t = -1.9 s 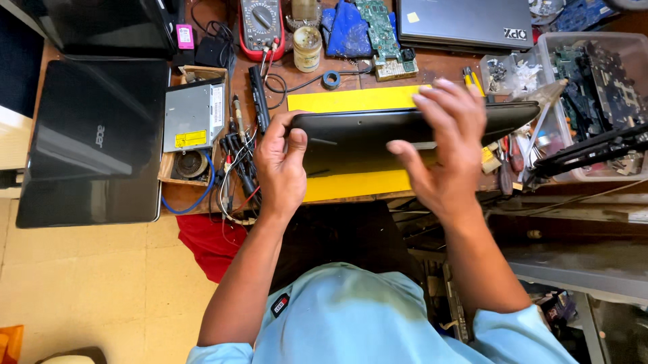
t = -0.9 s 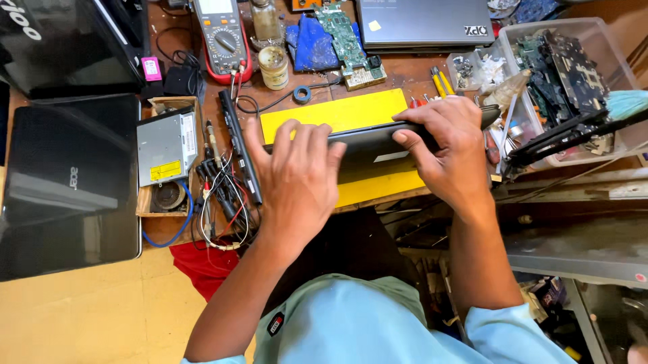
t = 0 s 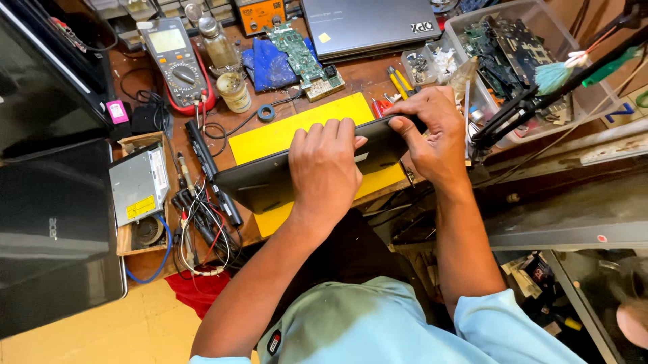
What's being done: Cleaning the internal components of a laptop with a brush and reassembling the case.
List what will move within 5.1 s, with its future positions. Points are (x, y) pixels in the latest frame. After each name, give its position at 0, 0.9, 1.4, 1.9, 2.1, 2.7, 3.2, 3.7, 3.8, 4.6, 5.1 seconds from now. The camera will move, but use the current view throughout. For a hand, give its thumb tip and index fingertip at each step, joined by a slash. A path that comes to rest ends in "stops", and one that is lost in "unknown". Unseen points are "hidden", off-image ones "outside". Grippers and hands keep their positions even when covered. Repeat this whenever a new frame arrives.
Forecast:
black laptop with white label and lid stickers: (319, 164) (327, 150) (304, 133) (326, 174) (319, 162) (313, 160) (300, 165) (309, 162) (311, 160) (300, 162) (296, 170)
left hand: (362, 135)/(349, 132) (335, 150)/(306, 123) (220, 165)/(238, 175) (237, 196)/(239, 181) (222, 183)/(234, 171) (250, 198)/(233, 178) (250, 198)/(236, 188) (250, 203)/(239, 192) (251, 202)/(239, 190) (243, 205)/(221, 199) (246, 215)/(220, 206)
right hand: (393, 115)/(389, 111) (424, 118)/(406, 118) (401, 96)/(389, 121) (409, 140)/(397, 127) (401, 142)/(402, 117) (394, 140)/(397, 120) (344, 165)/(347, 145) (261, 198)/(256, 183) (261, 197)/(258, 182) (239, 211)/(230, 191) (239, 216)/(233, 207)

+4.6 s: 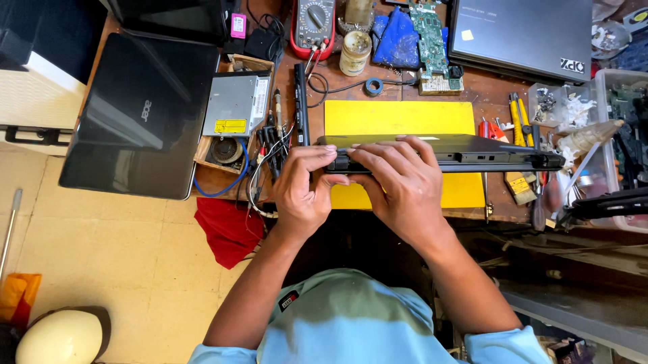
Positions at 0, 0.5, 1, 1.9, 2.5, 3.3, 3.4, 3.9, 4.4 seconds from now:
black laptop with white label and lid stickers: (435, 156) (427, 161) (428, 160) (446, 162) (454, 163) (462, 144) (459, 144) (465, 146) (470, 146)
left hand: (353, 171)/(337, 156) (350, 181)/(332, 162) (359, 182)/(326, 169) (436, 190)/(421, 167) (423, 200)/(417, 174) (377, 192)/(383, 165) (364, 192)/(378, 165) (362, 193)/(375, 185) (369, 189)/(347, 204)
right hand: (347, 174)/(351, 152) (346, 180)/(346, 169) (353, 176)/(363, 176) (435, 195)/(463, 187) (409, 202)/(411, 178) (395, 182)/(396, 168) (390, 180)/(392, 172) (391, 184)/(395, 181) (390, 186)/(390, 186)

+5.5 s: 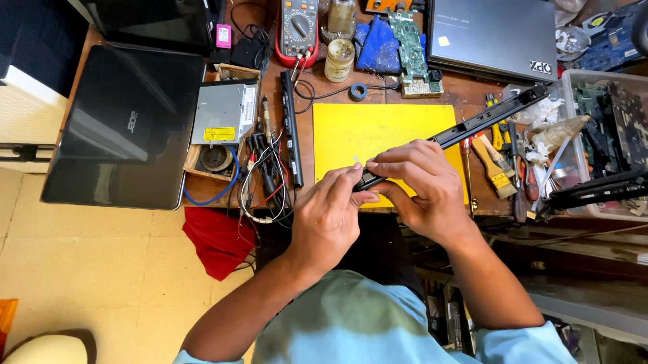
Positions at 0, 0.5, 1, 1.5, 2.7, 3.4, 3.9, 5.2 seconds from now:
black laptop with white label and lid stickers: (450, 138) (441, 164) (405, 165) (391, 170) (383, 163) (375, 162) (382, 159) (383, 160)
left hand: (376, 189)/(365, 174) (359, 195)/(370, 175) (304, 188)/(304, 152) (309, 192)/(306, 166) (336, 188)/(324, 161) (428, 219)/(457, 189) (433, 223)/(462, 185) (440, 212)/(454, 162)
right hand: (368, 184)/(371, 170) (562, 118)/(581, 103) (501, 184)/(487, 161) (461, 185)/(471, 170) (464, 173)/(459, 162) (447, 211)/(461, 202) (449, 201)/(458, 185) (459, 165)/(457, 169)

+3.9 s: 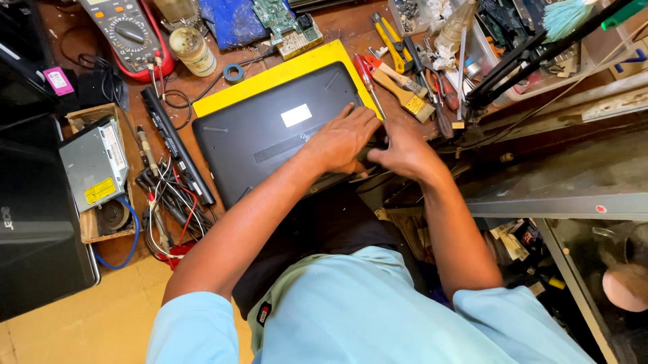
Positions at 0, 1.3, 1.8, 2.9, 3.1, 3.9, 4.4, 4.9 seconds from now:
left hand: (364, 180)/(376, 130) (365, 168)/(356, 111) (365, 167)/(366, 113) (362, 165)/(366, 121) (362, 165)/(366, 122) (362, 164)/(367, 120) (362, 163)/(367, 118) (293, 103)/(246, 81)
right hand: (366, 154)/(372, 131) (371, 107)/(373, 111) (376, 114)/(380, 119) (376, 132)/(386, 136) (374, 133)/(384, 136) (378, 135)/(384, 138) (376, 137)/(381, 139) (347, 123)/(371, 122)

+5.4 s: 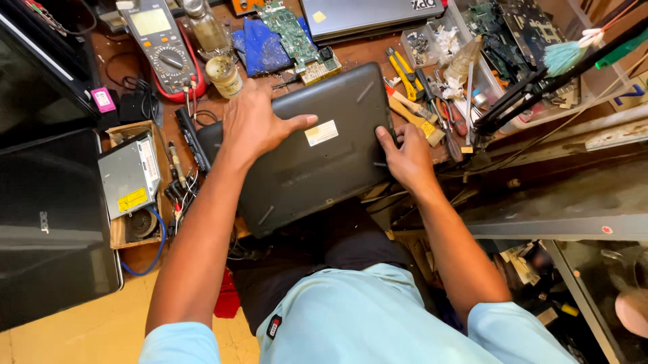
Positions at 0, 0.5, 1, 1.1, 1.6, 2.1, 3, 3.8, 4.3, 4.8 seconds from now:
black laptop with white label and lid stickers: (302, 150) (317, 144) (339, 155) (333, 162) (326, 189) (336, 195) (344, 203) (349, 210) (320, 178) (314, 170)
left hand: (312, 126)/(272, 106) (342, 151)/(299, 137) (342, 172)/(331, 153) (360, 157)/(352, 140) (423, 125)/(439, 99) (429, 138)/(448, 118) (433, 147)/(458, 135) (432, 145)/(459, 120) (313, 45)/(337, 10) (295, 78)/(296, 60)
right hand: (381, 131)/(396, 137) (399, 112)/(397, 113) (441, 80)/(444, 86) (442, 81)/(446, 87) (443, 104)/(448, 103) (453, 118)/(459, 119) (443, 151)/(449, 143) (402, 188)/(436, 141) (392, 160)/(397, 117) (398, 152)/(390, 131)

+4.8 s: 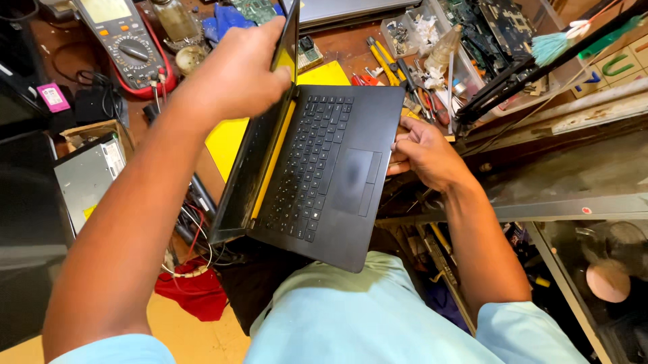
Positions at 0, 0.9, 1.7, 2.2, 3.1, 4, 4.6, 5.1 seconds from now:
black laptop with white label and lid stickers: (304, 167) (305, 163) (299, 165) (296, 166) (277, 157) (270, 156) (264, 163) (258, 164)
left hand: (282, 69)/(282, 50) (375, 212)/(371, 153) (370, 212)/(370, 155) (370, 210)/(367, 152) (379, 84)/(371, 73) (381, 90)/(366, 88) (369, 52)/(342, 80) (360, 41)/(331, 70)
right hand: (387, 143)/(377, 122) (385, 138)/(381, 116) (398, 106)/(396, 94) (402, 101)/(395, 90) (382, 76)/(386, 71) (371, 108)/(365, 71) (356, 130)/(353, 102) (341, 189)/(329, 167)

